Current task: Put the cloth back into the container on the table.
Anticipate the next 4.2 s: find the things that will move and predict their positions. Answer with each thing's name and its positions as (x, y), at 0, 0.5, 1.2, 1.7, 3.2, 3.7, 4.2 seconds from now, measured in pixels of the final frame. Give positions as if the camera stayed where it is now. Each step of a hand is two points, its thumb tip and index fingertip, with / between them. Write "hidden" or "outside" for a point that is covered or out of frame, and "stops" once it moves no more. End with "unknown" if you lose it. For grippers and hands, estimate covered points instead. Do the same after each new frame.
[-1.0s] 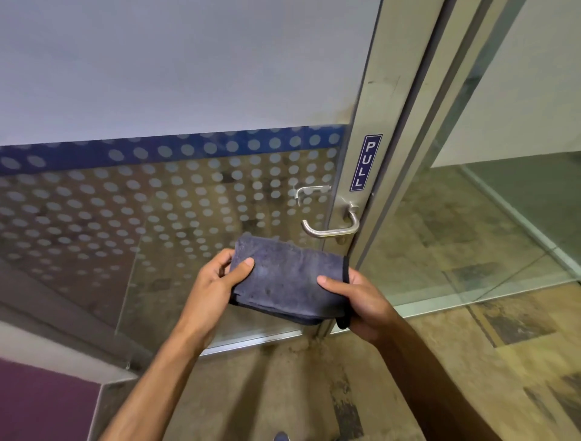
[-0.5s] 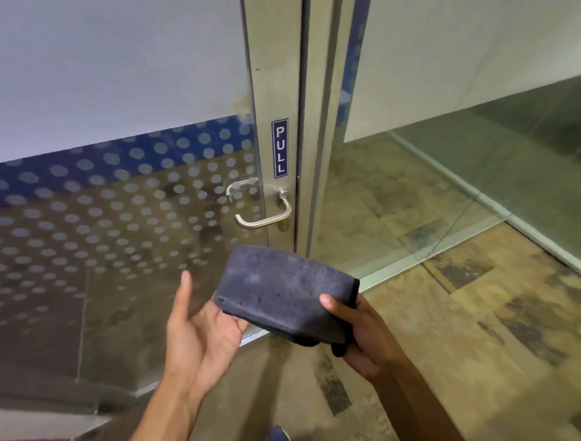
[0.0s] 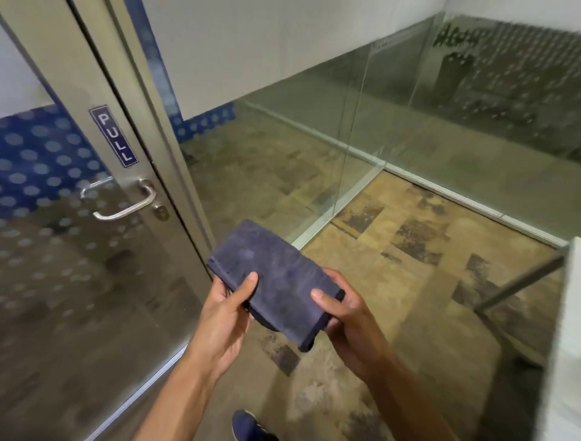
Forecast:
folded gray cloth: (275, 284) (495, 414) outside outside outside outside outside
left hand: (256, 277)/(249, 253) (494, 374)/(490, 344) outside outside outside outside outside
right hand: (311, 288)/(304, 270) (530, 415)/(501, 372) outside outside unknown

